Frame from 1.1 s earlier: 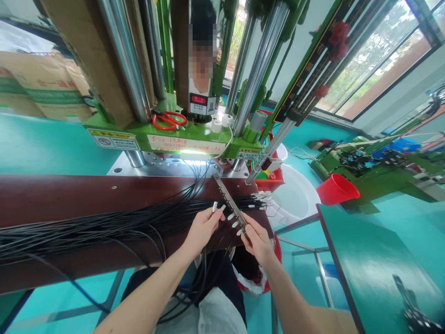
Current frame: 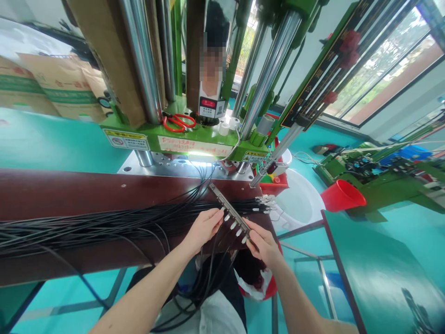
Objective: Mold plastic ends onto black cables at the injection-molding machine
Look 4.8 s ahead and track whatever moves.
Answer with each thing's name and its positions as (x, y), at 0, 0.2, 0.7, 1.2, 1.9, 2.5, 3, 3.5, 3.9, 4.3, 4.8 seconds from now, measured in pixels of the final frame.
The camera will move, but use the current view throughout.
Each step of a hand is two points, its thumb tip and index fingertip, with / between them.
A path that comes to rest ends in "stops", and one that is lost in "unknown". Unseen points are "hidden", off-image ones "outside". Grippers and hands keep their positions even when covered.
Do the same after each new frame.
slotted metal fixture bar: (230, 210) (230, 210) (239, 211) (258, 206) (255, 205) (248, 202) (246, 210) (257, 203) (223, 192) (208, 186) (212, 182)
bunch of black cables with metal plugs: (221, 238) (221, 237) (232, 238) (245, 227) (242, 221) (237, 220) (230, 227) (242, 221) (222, 215) (212, 206) (214, 200)
bunch of black cables with molded ends: (203, 179) (203, 179) (203, 179) (203, 179) (203, 179) (203, 179) (203, 179) (203, 179) (203, 179) (202, 165) (203, 169)
left hand: (226, 210)/(218, 223) (225, 210)/(216, 225) (229, 207)/(230, 219) (258, 204)/(255, 210) (241, 194)/(235, 202) (234, 193)/(230, 202) (229, 198)/(226, 209) (220, 225)/(220, 225) (209, 236)/(210, 237) (197, 166)/(192, 163) (206, 164)/(206, 166)
right hand: (250, 229)/(241, 219) (249, 230)/(240, 219) (255, 238)/(246, 225) (263, 236)/(255, 221) (262, 230)/(256, 216) (258, 231)/(251, 216) (264, 228)/(256, 216) (278, 217)/(270, 205) (249, 199)/(241, 195) (230, 187)/(224, 185) unknown

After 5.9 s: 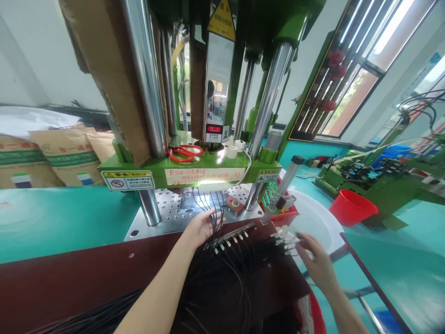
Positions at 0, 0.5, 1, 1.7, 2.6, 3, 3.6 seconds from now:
slotted metal fixture bar: (234, 233) (234, 233) (234, 233) (234, 233) (234, 233) (234, 233) (229, 241)
slotted metal fixture bar: hidden hidden hidden (199, 220) (216, 221) (210, 226) (210, 226)
bunch of black cables with metal plugs: (236, 256) (236, 256) (236, 256) (236, 256) (236, 256) (236, 256) (244, 266)
bunch of black cables with molded ends: (214, 215) (215, 214) (225, 222) (225, 280) (57, 230) (79, 228) (105, 227)
left hand: (215, 211)/(216, 210) (214, 208)/(215, 204) (220, 207)/(229, 206) (233, 268)/(239, 276) (56, 222)/(52, 221) unknown

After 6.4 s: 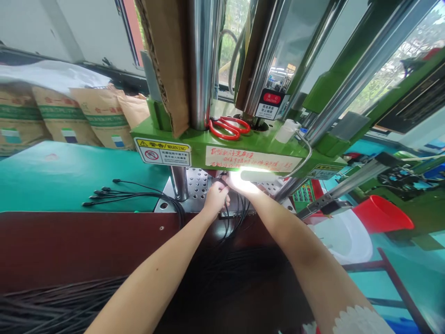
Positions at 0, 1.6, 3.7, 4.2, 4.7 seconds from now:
left hand: (228, 187)/(226, 190) (220, 187)/(220, 178) (240, 186)/(238, 185) (238, 181)/(235, 181) (237, 178)/(236, 176)
right hand: (224, 174)/(225, 178) (250, 181)/(252, 184) unknown

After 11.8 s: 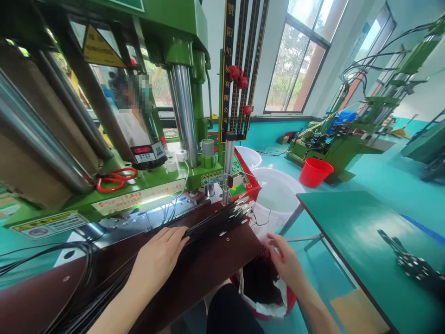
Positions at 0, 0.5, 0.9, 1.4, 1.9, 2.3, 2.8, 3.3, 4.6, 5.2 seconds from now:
slotted metal fixture bar: hidden hidden hidden hidden hidden hidden hidden hidden (184, 213) (197, 239)
bunch of black cables with metal plugs: (205, 223) (196, 212) (191, 203) (204, 225) (203, 275) (199, 283) (204, 291) (207, 280) (166, 271) (199, 263)
left hand: (187, 238)/(188, 231) (181, 242)/(176, 258) (177, 239)/(176, 250) (185, 259)/(182, 274) (209, 301)/(206, 296) (202, 304)/(201, 292) (209, 307)/(214, 297) (216, 272)/(222, 284) (175, 254)/(180, 260) (213, 253)/(211, 263)
right hand: (270, 248)/(265, 235) (210, 260)/(202, 242) (208, 240)/(210, 260) (205, 219)/(196, 213) (187, 308)/(176, 288) (199, 300)/(198, 288) (208, 272)/(201, 257) (207, 256)/(200, 242) (205, 210)/(199, 204) (218, 244)/(212, 236)

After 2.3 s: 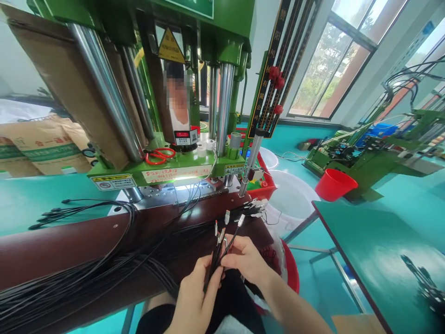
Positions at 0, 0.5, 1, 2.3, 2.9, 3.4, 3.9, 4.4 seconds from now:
slotted metal fixture bar: hidden hidden hidden (207, 195) (221, 217) (217, 212) (222, 215) (218, 217)
bunch of black cables with metal plugs: (220, 252) (222, 260) (225, 253) (191, 238) (218, 239) (217, 242) (214, 240) (212, 240)
left hand: (220, 269)/(219, 261) (226, 274)/(228, 269) (234, 248)/(236, 260) (200, 225)/(201, 233) (231, 233)/(227, 242) (231, 237)/(225, 246) (225, 231)/(218, 240) (226, 233)/(217, 241)
right hand: (221, 264)/(219, 255) (229, 244)/(222, 233) (228, 232)/(221, 220) (224, 198)/(218, 192) (235, 227)/(228, 221) stops

